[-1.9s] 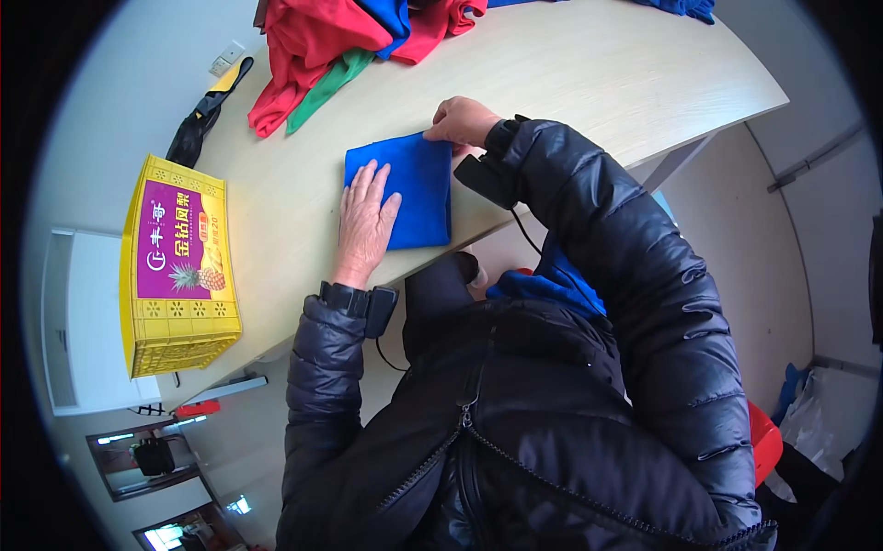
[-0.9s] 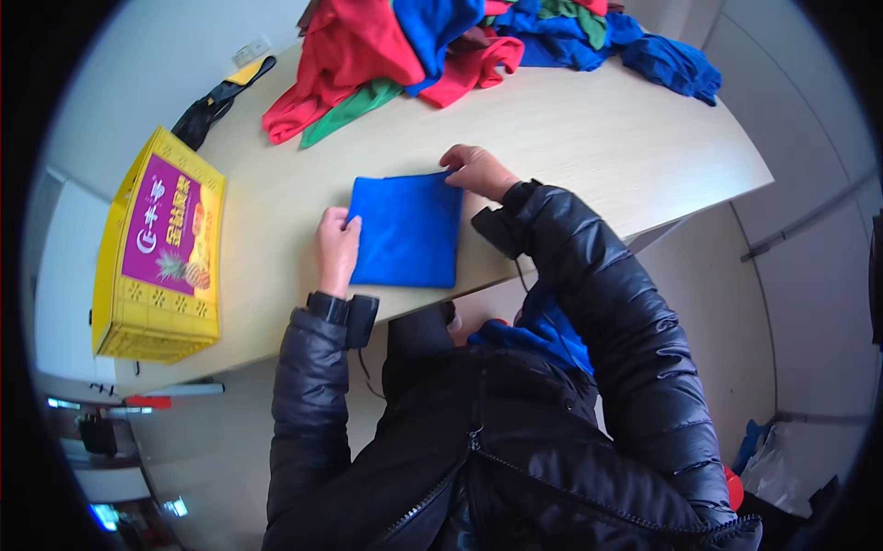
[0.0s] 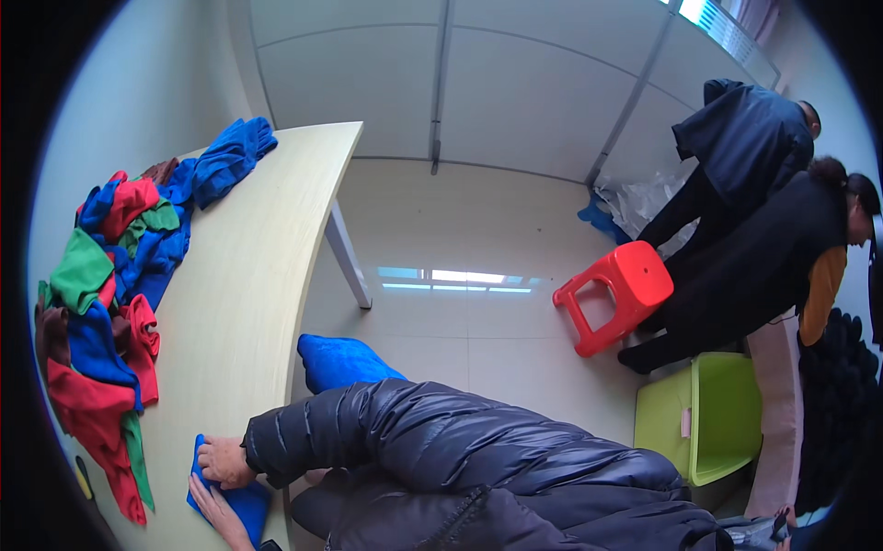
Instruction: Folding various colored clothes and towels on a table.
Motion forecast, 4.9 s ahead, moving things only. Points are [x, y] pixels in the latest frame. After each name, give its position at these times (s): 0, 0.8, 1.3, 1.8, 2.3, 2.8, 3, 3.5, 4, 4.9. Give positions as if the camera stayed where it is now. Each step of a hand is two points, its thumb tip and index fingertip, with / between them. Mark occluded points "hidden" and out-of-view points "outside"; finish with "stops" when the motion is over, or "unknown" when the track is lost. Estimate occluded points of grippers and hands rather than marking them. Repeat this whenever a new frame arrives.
folded blue towel: [235, 496] [233, 498] [229, 501] [231, 504] [230, 495] [234, 504] [233, 504] [226, 539] outside [226, 539]
left hand: [209, 485]/[192, 472] [223, 488]/[198, 479] [256, 490]/[217, 490] [261, 507]/[223, 507] [222, 490]/[195, 484] [241, 479]/[209, 472] [262, 484]/[224, 475] [272, 528]/[237, 511] outside/[223, 539] outside/[242, 541]
right hand: [223, 485]/[213, 473] [227, 483]/[200, 465] [225, 477]/[200, 464] [229, 489]/[203, 479] [244, 500]/[209, 474] [236, 470]/[205, 449] [232, 456]/[204, 435] [224, 489]/[201, 470] [246, 496]/[226, 488] [231, 528]/[205, 521]

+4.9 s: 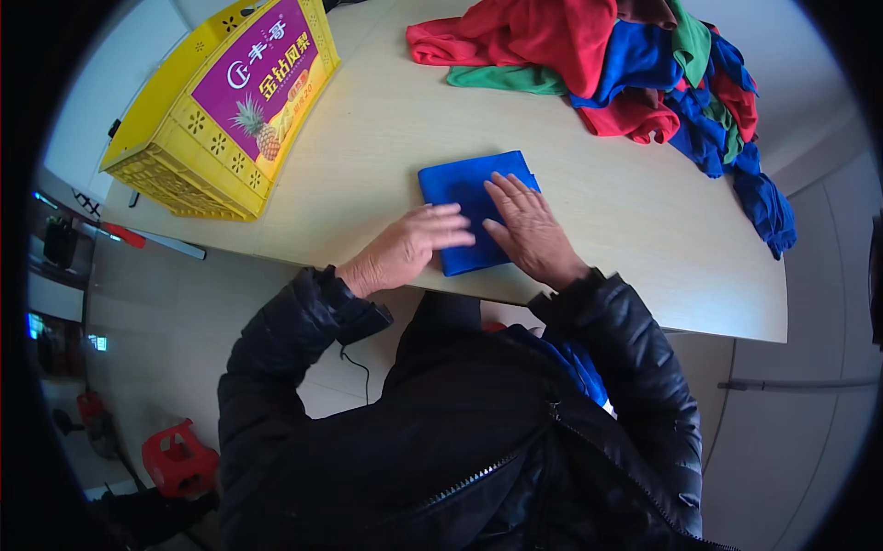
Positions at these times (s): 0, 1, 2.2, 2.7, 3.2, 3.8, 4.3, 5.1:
folded blue towel: [477, 211] [486, 215] [477, 216] [477, 216] [478, 216] [486, 215] [483, 215] [377, 99]
left hand: [448, 260]/[475, 232] [479, 210]/[468, 176] [556, 259]/[556, 264] [549, 243]/[562, 252] [472, 219]/[454, 178] [482, 250]/[466, 198] [476, 266]/[467, 206] [391, 133]/[374, 106]
right hand: [493, 223]/[493, 185] [501, 182]/[508, 154] [523, 135]/[513, 141] [496, 144]/[494, 147] [478, 202]/[489, 167] [475, 221]/[482, 184] [501, 214]/[507, 177] [559, 215]/[565, 186]

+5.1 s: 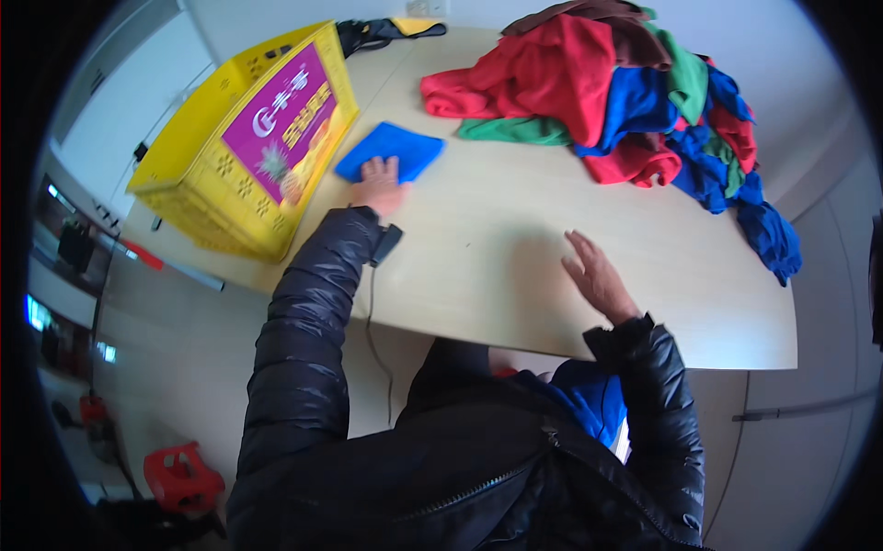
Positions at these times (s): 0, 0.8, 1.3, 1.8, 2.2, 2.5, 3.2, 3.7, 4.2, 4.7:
red towel: [559, 73] [583, 67] [588, 105] [570, 268] [566, 363] [473, 284] [527, 248] [522, 231] [534, 219] [535, 238]
left hand: [406, 185]/[390, 158] [596, 84]/[569, 74] [589, 144]/[583, 148] [535, 356]/[542, 353] [469, 322]/[478, 298] [414, 264]/[429, 239] [334, 149]/[333, 146] [282, 98]/[293, 85] [266, 86]/[280, 73] [298, 100]/[309, 93]
right hand: [563, 264]/[569, 234] [624, 325]/[642, 300] [625, 325]/[643, 299] [556, 327]/[545, 298] [559, 290]/[555, 267] [580, 258]/[578, 246] [739, 245]/[743, 249] [774, 253]/[772, 256] [796, 242]/[787, 239] [791, 224]/[779, 214]

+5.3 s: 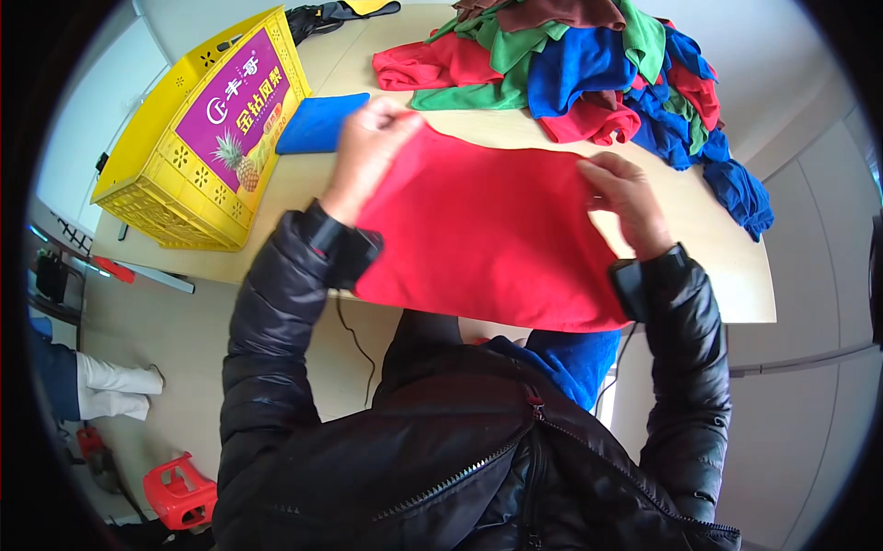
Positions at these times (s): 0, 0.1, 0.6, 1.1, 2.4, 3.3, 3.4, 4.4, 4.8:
red towel: [486, 231] [486, 238] [475, 245] [476, 244] [472, 245] [548, 125] [541, 126] [522, 213] [504, 221]
left hand: [417, 118]/[414, 119] [464, 151]/[458, 151] [493, 212]/[492, 204] [496, 229]/[501, 221] [484, 146]/[473, 146] outside outside [408, 115]/[413, 114] [427, 301]/[434, 282]
right hand: [586, 163]/[581, 168] [541, 176]/[537, 181] [505, 211]/[498, 211] [514, 219]/[504, 220] [525, 265]/[524, 261] [701, 131]/[692, 125] [694, 130]/[685, 124] [445, 277]/[445, 267] [586, 254]/[594, 250]

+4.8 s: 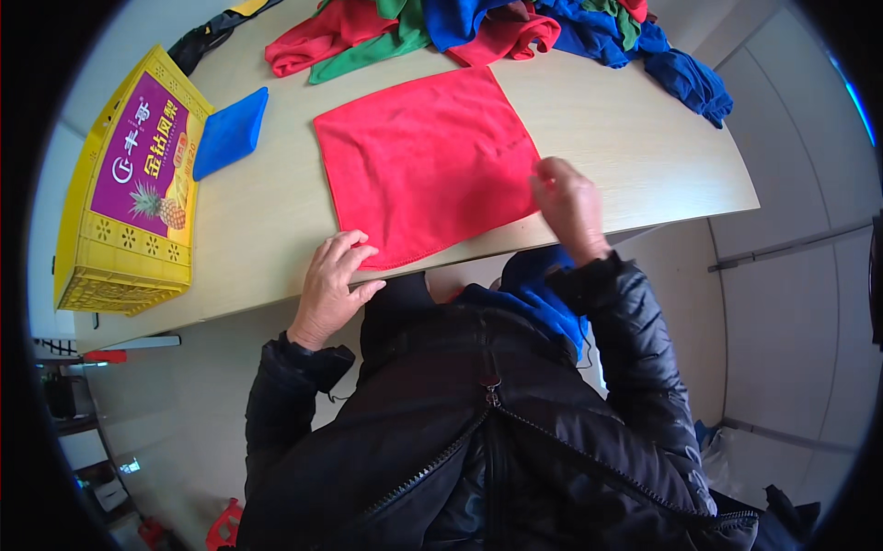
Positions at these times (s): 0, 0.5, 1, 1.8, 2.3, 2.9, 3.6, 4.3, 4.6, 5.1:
red towel: [428, 165] [425, 165] [421, 162] [435, 184] [437, 186] [442, 183] [430, 184] [430, 183] [424, 186] [426, 190]
left hand: [372, 274]/[372, 253] [353, 267]/[355, 255] [342, 256]/[340, 248] [348, 279]/[345, 272] [420, 226]/[406, 181] [402, 173]/[385, 134] [385, 154]/[369, 118] [355, 156]/[336, 128] [397, 268]/[382, 213] [350, 288]/[358, 267]
right hand: [531, 176]/[539, 170] [543, 196]/[556, 189] [536, 213]/[540, 196] [563, 238]/[556, 230] [467, 207]/[478, 168] [466, 143]/[471, 122] [446, 122]/[460, 91] unknown

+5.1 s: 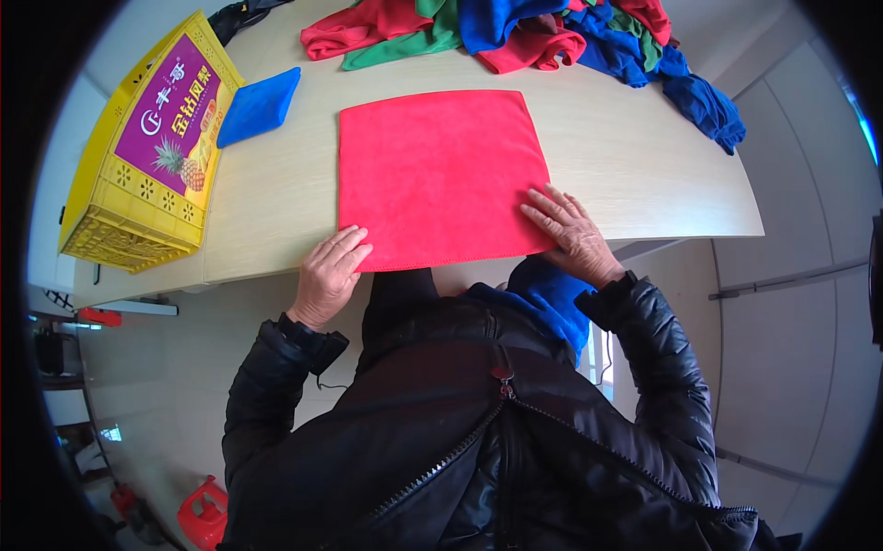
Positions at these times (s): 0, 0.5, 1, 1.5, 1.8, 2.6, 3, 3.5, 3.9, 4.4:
red towel: [441, 179] [426, 171] [425, 166] [431, 182] [431, 185] [424, 180] [427, 184] [426, 181] [421, 183] [418, 181]
left hand: [358, 267]/[368, 246] [329, 190]/[329, 187] [341, 161]/[340, 162] [336, 179]/[327, 192] [338, 184]/[327, 192] [389, 184]/[374, 150] [394, 203]/[372, 164] [404, 198]/[384, 159] [446, 210]/[437, 174] [388, 196]/[371, 163]
right hand: [542, 248]/[524, 204] [533, 171]/[526, 169] [514, 136]/[514, 149] [531, 168]/[536, 174] [528, 168]/[539, 173] [465, 180]/[478, 143] [472, 193]/[482, 153] [480, 185]/[487, 146] [455, 186]/[457, 151] unknown

